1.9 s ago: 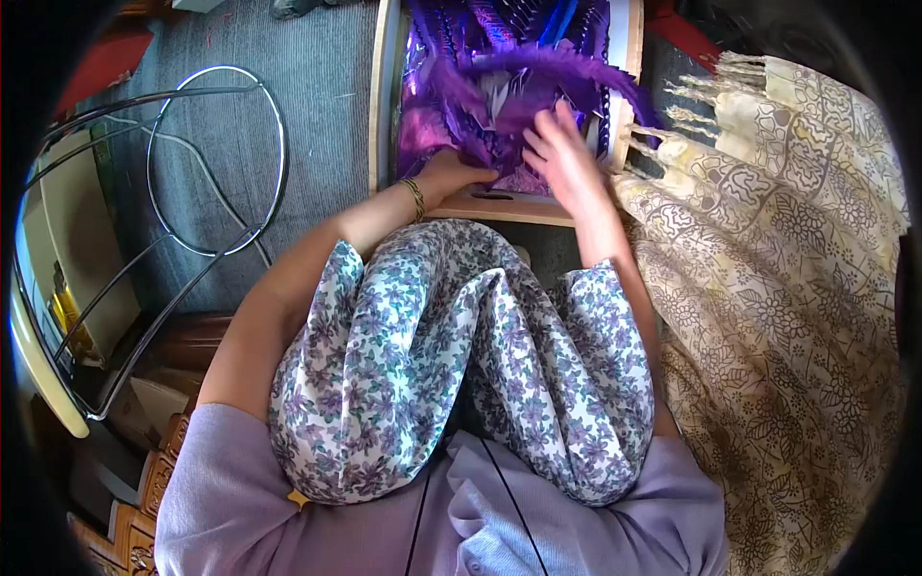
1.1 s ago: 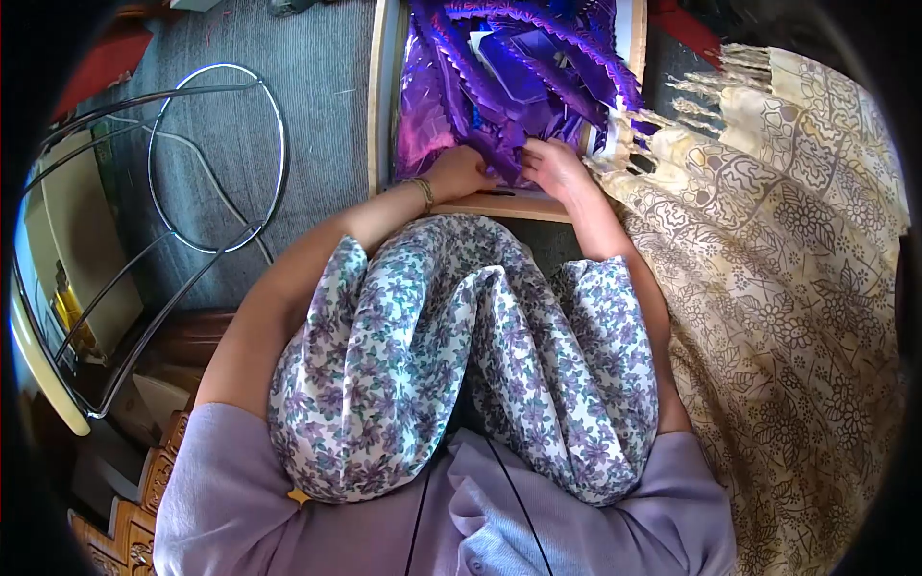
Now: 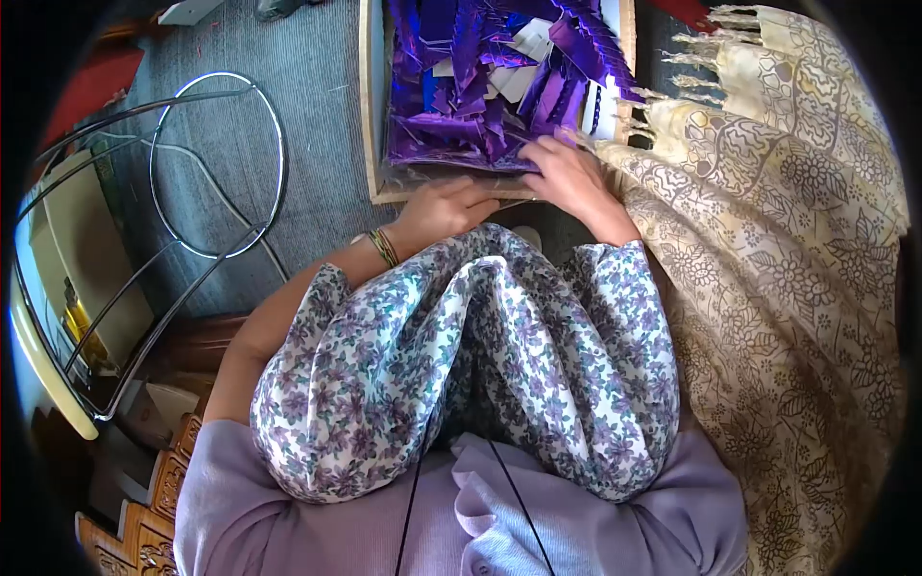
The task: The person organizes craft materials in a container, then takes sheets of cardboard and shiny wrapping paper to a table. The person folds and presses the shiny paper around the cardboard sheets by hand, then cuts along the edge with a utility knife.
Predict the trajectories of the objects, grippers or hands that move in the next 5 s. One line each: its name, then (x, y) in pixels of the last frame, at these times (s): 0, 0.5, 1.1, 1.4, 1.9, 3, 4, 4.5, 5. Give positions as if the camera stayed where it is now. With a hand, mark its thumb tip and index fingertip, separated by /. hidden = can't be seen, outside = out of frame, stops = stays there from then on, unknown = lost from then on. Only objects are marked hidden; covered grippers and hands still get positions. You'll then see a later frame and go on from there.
clear plastic bag of foil sheets: (480, 148) (479, 150) (485, 142) (488, 144) (493, 145) (501, 142) stops
left hand: (478, 210)/(497, 201) (471, 220)/(488, 211) (483, 215)/(489, 204) (484, 211)/(489, 202) (486, 171)/(480, 165) (485, 157)/(479, 156) (487, 154)/(480, 155) (486, 155)/(483, 155) (488, 153)/(485, 148)
right hand: (536, 166)/(535, 156) (528, 151)/(533, 150) (541, 141)/(550, 144) (543, 157)/(545, 150) (553, 151)/(557, 153) (543, 149)/(543, 148) (544, 152)/(543, 151) (544, 153)/(548, 154) (528, 148)/(535, 151)

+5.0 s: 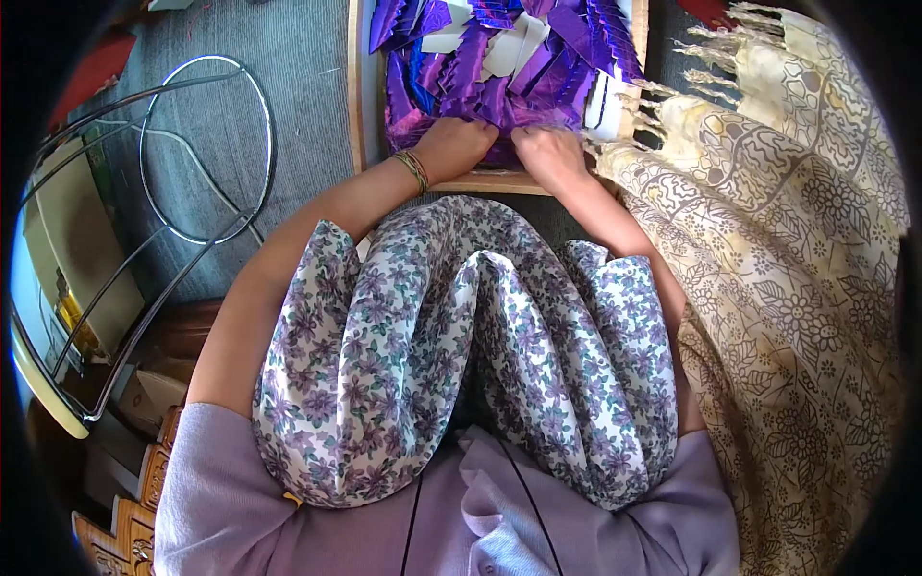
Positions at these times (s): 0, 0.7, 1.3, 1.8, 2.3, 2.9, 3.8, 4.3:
clear plastic bag of foil sheets: (497, 125) (490, 124) (471, 138) hidden hidden (474, 126) (483, 138) (494, 105)
left hand: (483, 143)/(481, 138) (460, 154)/(456, 143) (483, 128)/(478, 123) (486, 129)/(478, 125) unknown
right hand: (526, 140)/(533, 143) (525, 135)/(527, 137) (559, 137)/(554, 126) (569, 140)/(568, 141) (525, 135)/(526, 137) (524, 135)/(526, 136) (525, 131)/(525, 131) (521, 137)/(525, 134)

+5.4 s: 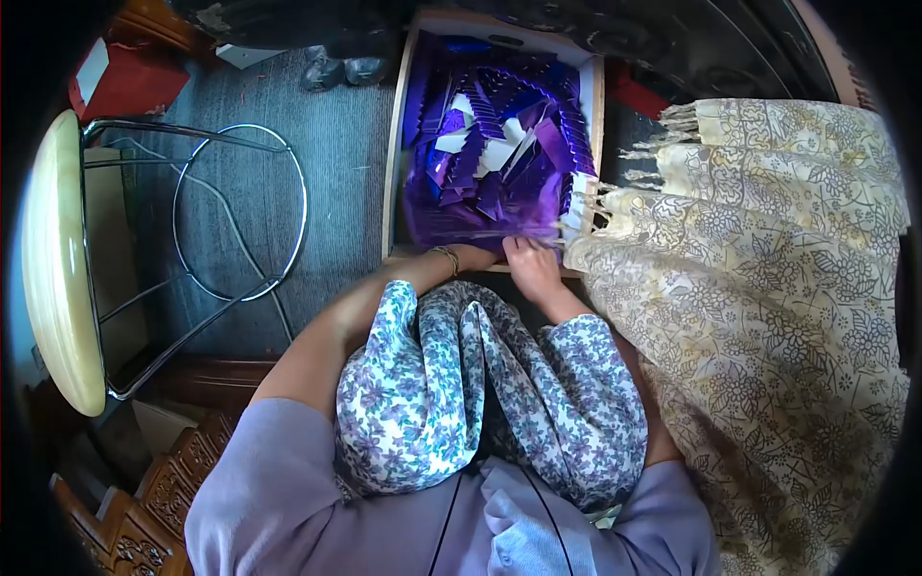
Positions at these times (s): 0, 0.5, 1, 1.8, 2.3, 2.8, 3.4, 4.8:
clear plastic bag of foil sheets: (483, 213) (483, 214) (481, 214) (499, 205) (503, 203) (470, 194) (499, 202) hidden
purple foil sheet with white backing: hidden hidden hidden (503, 220) (504, 263) (636, 256) (710, 249) (278, 343)
left hand: (510, 271)/(510, 261) (501, 260)/(495, 253) (425, 240)/(422, 225) (428, 153)/(452, 165) (435, 145)/(449, 152) (447, 178)/(449, 181) (460, 192)/(443, 173) (177, 523)/(154, 506)
right hand: (515, 249)/(516, 248) (499, 247)/(493, 233) (530, 218)/(520, 207) (512, 247)/(505, 232) (541, 310)/(539, 299) (803, 331)/(807, 324) (786, 363)/(779, 350) (501, 86)/(495, 103)

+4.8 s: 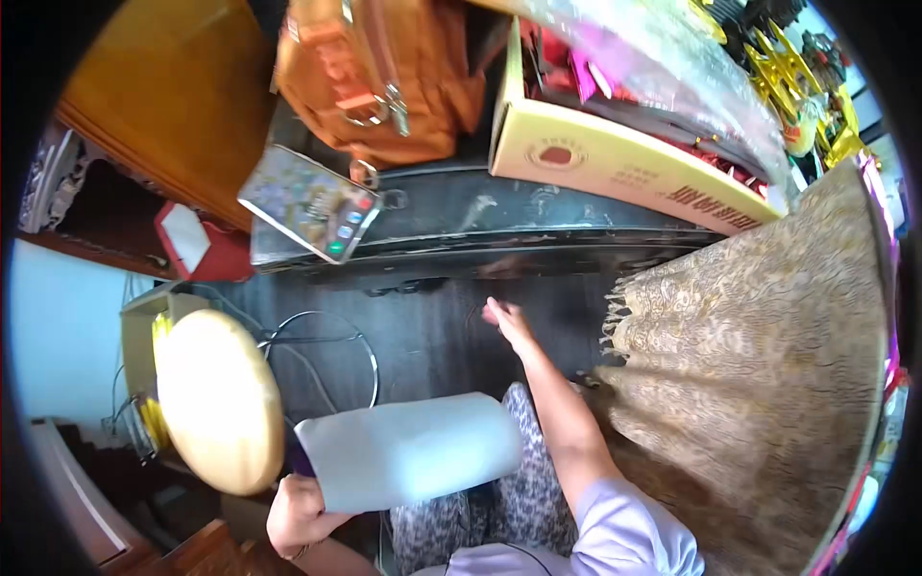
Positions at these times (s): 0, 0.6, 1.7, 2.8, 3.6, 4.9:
right hand: (489, 304)/(489, 309) (779, 540)/(676, 534) unknown

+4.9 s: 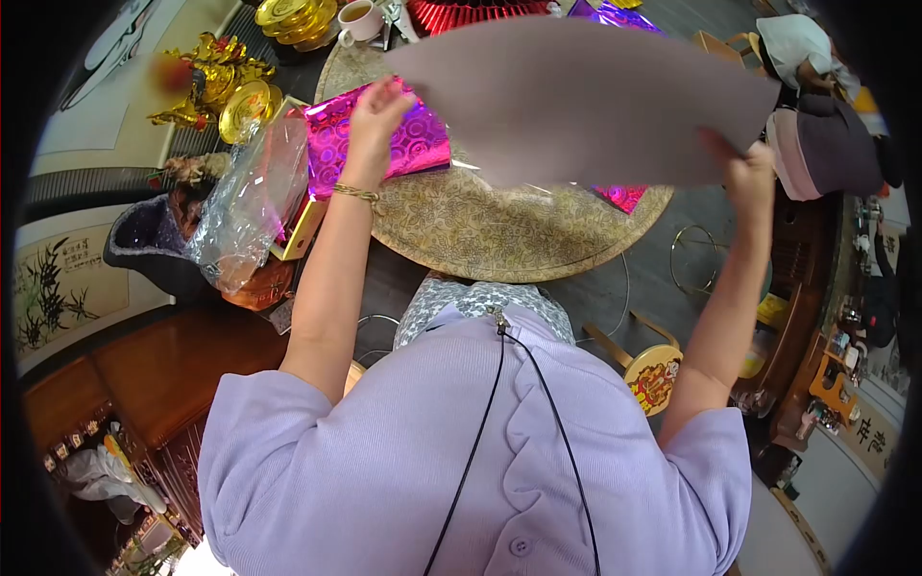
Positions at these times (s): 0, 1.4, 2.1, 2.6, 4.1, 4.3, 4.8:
purple foil sheet with white backing: (579, 104) (530, 192) (522, 211) (519, 206) stops
left hand: (415, 100)/(397, 82) (467, 226)/(462, 228) (458, 240)/(445, 248) (457, 219)/(446, 202) (520, 233)/(514, 198) unknown
right hand: (709, 145)/(704, 131) (568, 216)/(576, 214) (583, 239)/(586, 245) (580, 233)/(588, 238) (586, 228)/(590, 232) stops

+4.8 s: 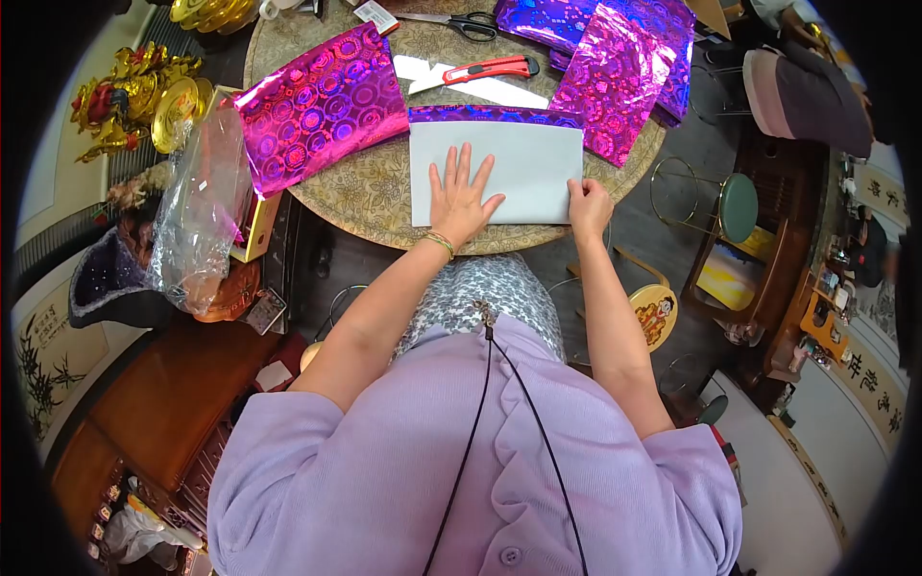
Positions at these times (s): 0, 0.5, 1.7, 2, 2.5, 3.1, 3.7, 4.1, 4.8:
purple foil sheet with white backing: (496, 167) (495, 165) (458, 157) (453, 162) (484, 171) (416, 172) (407, 178) (407, 171) (413, 151)
magenta patterned foil sheet: (320, 105) (320, 105) (307, 116) (307, 121) (383, 91) (497, 160) stops
right hand: (574, 183)/(577, 189) (574, 189)/(581, 192) (324, 66)/(316, 48) (313, 64)/(312, 50) (447, 28)/(442, 34) (521, 114)/(527, 111) (516, 114)/(534, 108) (516, 113)/(533, 106) (519, 122)/(531, 107)

